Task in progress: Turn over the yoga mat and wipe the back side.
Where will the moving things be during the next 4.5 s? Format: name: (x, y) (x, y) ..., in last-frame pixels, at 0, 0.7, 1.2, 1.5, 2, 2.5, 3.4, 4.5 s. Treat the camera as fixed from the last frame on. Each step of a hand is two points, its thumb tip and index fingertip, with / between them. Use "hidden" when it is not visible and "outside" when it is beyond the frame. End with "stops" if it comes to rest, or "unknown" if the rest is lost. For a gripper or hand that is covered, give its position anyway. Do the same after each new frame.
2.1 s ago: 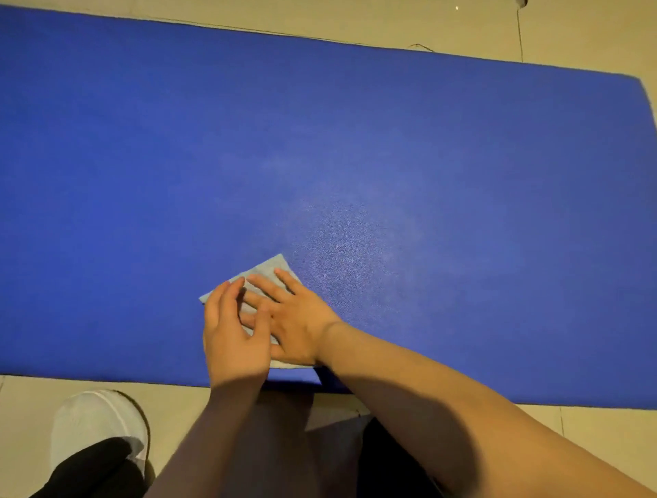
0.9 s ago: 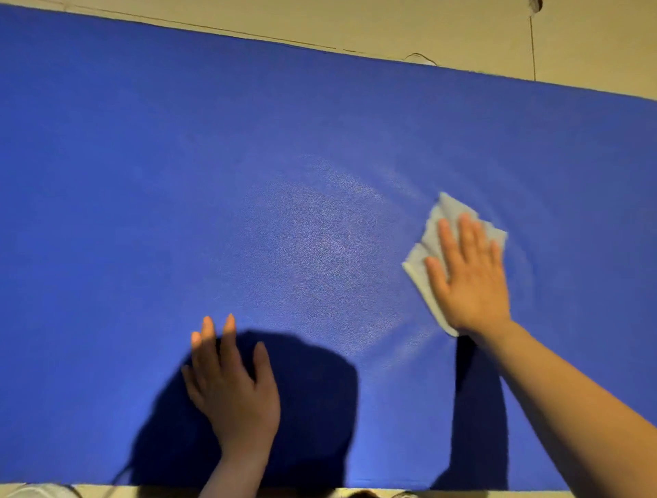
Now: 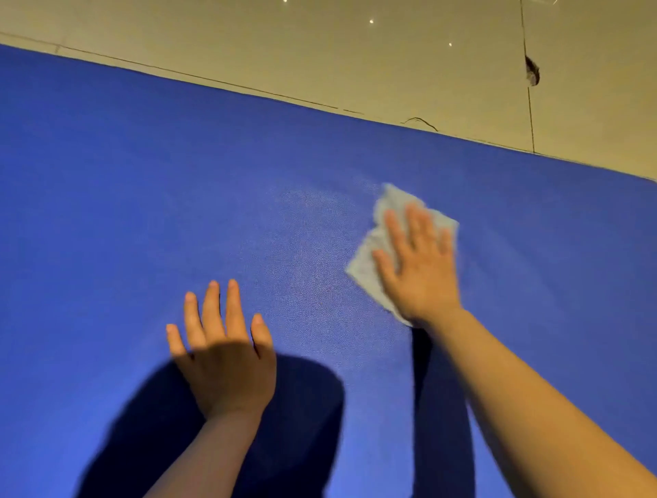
light grey cleaning wipe: (403, 255) (264, 221) (487, 225) (275, 178) (421, 169) (502, 215) outside (195, 371)
left hand: (245, 317)/(221, 288) (248, 317)/(226, 292) (249, 315)/(226, 293) (249, 317)/(228, 295) (246, 314)/(223, 295) (248, 314)/(224, 293) (259, 323)/(236, 287) outside/(137, 470)
right hand: (380, 251)/(392, 216) (243, 228)/(236, 185) (456, 205)/(491, 188) (243, 176)/(255, 136) (398, 152)/(416, 127) (480, 200)/(508, 183) outside/(483, 472) (139, 420)/(149, 350)

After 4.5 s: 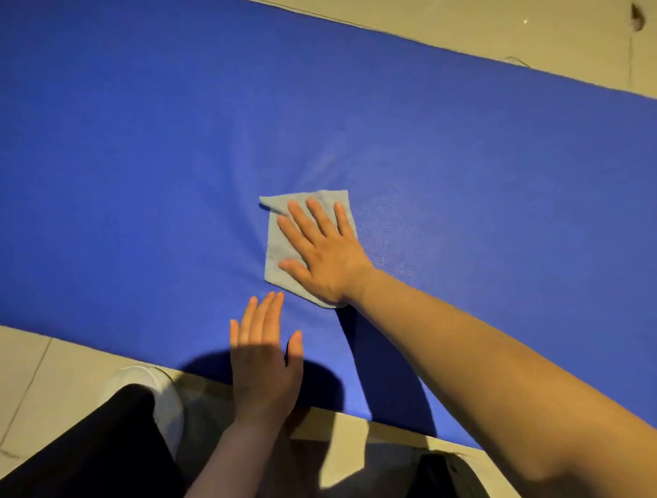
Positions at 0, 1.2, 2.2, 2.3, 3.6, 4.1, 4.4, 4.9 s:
light grey cleaning wipe: (311, 246) (540, 411) (343, 359) (355, 360) (475, 365) (474, 366) (465, 370) (474, 363)
left hand: (293, 331)/(278, 298) (390, 414)/(405, 371) (99, 354)/(164, 319) (111, 353)/(170, 319) (296, 370)/(305, 303) (297, 371)/(306, 305) (367, 360)/(378, 316) (391, 389)/(409, 345)
right hand: (284, 260)/(286, 219) (501, 438)/(507, 367) (306, 413)/(319, 314) (327, 406)/(333, 321) (544, 367)/(561, 349) (507, 358)/(505, 356) (532, 354)/(525, 347) (454, 333)/(484, 310)

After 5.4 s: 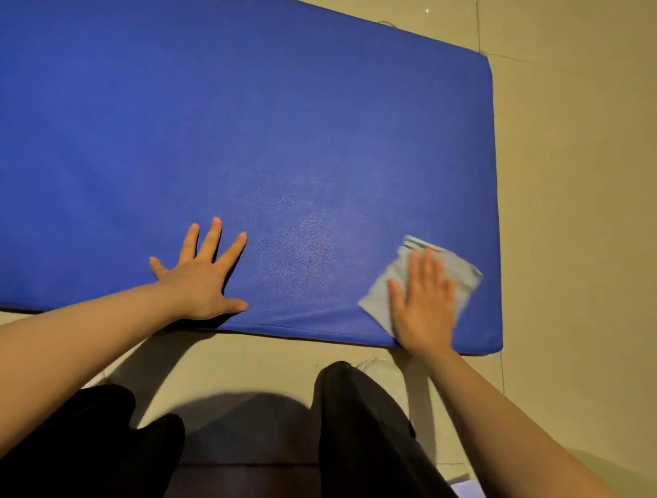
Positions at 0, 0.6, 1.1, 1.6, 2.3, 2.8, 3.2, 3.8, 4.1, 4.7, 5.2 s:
light grey cleaning wipe: (421, 294) (326, 295) (427, 305) (474, 285) (441, 240) (355, 248) (471, 245) (381, 232) (467, 240) (355, 266) (389, 312)
left hand: (250, 305)/(242, 233) (254, 305)/(242, 232) (250, 293)/(241, 230) (240, 271)/(241, 229) (275, 218)/(264, 235) (296, 205)/(287, 213) (267, 160)/(257, 179) (285, 195)/(279, 200) (289, 199)/(272, 209) (254, 310)/(274, 277) (211, 367)/(248, 315)
right hand: (395, 280)/(417, 252) (301, 305)/(302, 269) (390, 299)/(417, 263) (456, 261)/(482, 247) (423, 226)/(440, 206) (325, 247)/(333, 217) (458, 233)/(482, 215) (353, 233)/(364, 204) (448, 225)/(473, 209) (328, 270)/(331, 238) (359, 315)/(372, 275)

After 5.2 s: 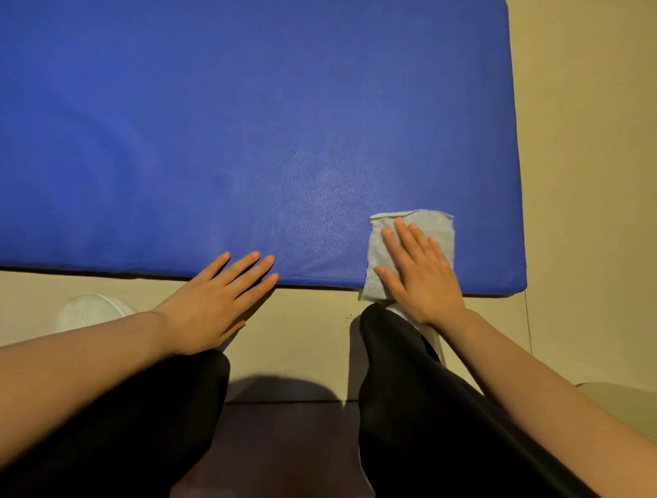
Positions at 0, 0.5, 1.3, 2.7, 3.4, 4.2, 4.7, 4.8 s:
light grey cleaning wipe: (410, 258) (360, 271) (335, 275) (362, 195) (352, 199) (362, 114) (470, 71) (413, 61)
left hand: (242, 321)/(272, 268) (247, 283)/(241, 218) (213, 252)/(217, 212) (308, 143)/(305, 111) (299, 119)/(282, 102) (304, 78)/(285, 60) (300, 76)/(284, 53) (301, 76)/(286, 52)
right hand: (380, 263)/(390, 225) (324, 276)/(332, 231) (323, 300)/(321, 261) (345, 192)/(347, 170) (322, 209)/(316, 175) (326, 119)/(331, 90) (435, 58)/(456, 44) (378, 51)/(392, 34)

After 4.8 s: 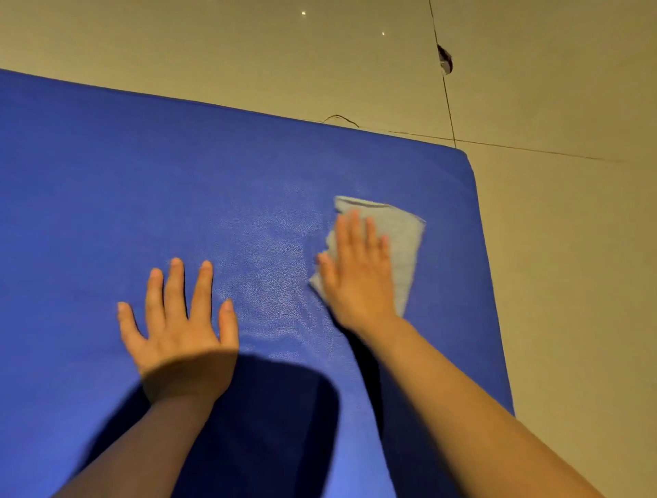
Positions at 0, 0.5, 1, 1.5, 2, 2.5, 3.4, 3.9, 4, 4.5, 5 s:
light grey cleaning wipe: (370, 259) (484, 228) (310, 288) (486, 235) (367, 205) (376, 188) (342, 191) (480, 197) (462, 201) (442, 169) (471, 214)
right hand: (323, 253)/(342, 216) (461, 213)/(466, 200) (282, 311)/(277, 274) (465, 221)/(483, 207) (326, 222)/(330, 187) (344, 196)/(348, 168) (314, 212)/(305, 190) (469, 186)/(470, 180) (433, 195)/(434, 182) (389, 164)/(410, 138) (443, 213)/(448, 197)

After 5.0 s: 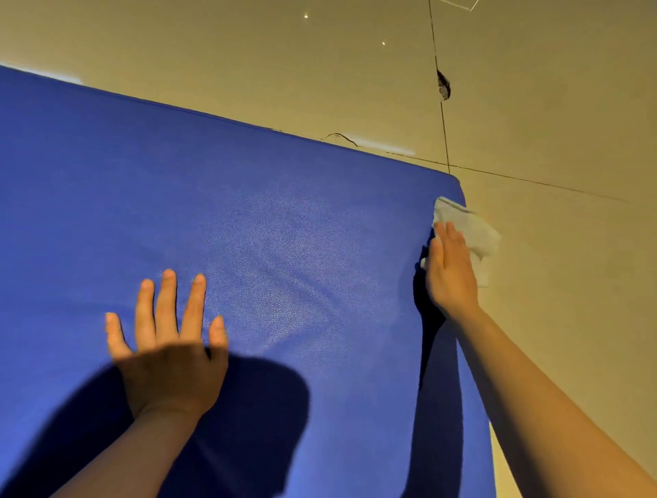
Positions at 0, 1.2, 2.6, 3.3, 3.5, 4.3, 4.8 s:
light grey cleaning wipe: (462, 241) outside outside (322, 470) (367, 428) (430, 292) (333, 240)
left hand: (206, 315)/(189, 278) outside outside (239, 491)/(238, 476) (249, 373)/(250, 333) (278, 340)/(245, 292) (272, 330)/(242, 292)
right hand: (435, 239)/(441, 222) outside outside (281, 496)/(282, 435) (326, 437)/(335, 372) (396, 271)/(414, 245) (295, 234)/(296, 199)

